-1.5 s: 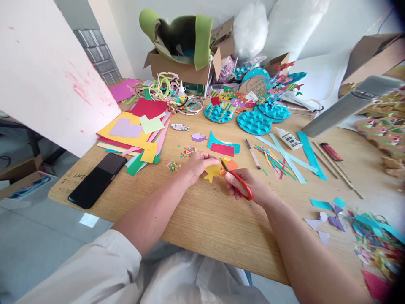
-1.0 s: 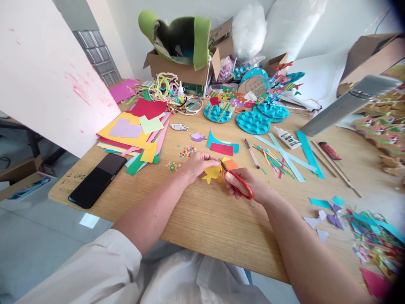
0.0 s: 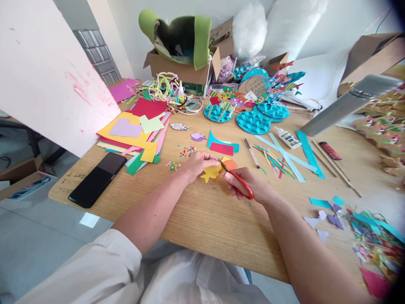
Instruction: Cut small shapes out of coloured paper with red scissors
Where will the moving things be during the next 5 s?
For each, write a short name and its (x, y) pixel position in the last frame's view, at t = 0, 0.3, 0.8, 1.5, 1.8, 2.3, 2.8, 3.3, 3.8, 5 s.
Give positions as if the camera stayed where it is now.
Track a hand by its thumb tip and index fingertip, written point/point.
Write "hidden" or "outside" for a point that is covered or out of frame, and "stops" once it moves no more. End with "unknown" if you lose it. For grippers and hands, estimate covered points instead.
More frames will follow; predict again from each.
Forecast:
small yellow paper piece: (212, 171) (211, 171) (210, 169) (211, 169) (211, 169) (210, 169) (211, 170) (211, 168) (211, 164) (210, 153)
left hand: (220, 164)/(218, 165) (221, 164)/(219, 165) (222, 162)/(219, 164) (222, 163)/(220, 165) (222, 163)/(220, 165) (221, 163)/(220, 165) (221, 163)/(219, 165) (220, 163)/(218, 164) (219, 163)/(216, 163) (210, 149)/(204, 147)
right hand: (218, 178)/(232, 189) (219, 178)/(232, 189) (219, 177)/(232, 189) (220, 176)/(231, 190) (218, 177)/(232, 189) (217, 179)/(231, 189) (217, 179)/(232, 189) (218, 178)/(234, 189) (219, 177)/(235, 188) (229, 166)/(231, 168)

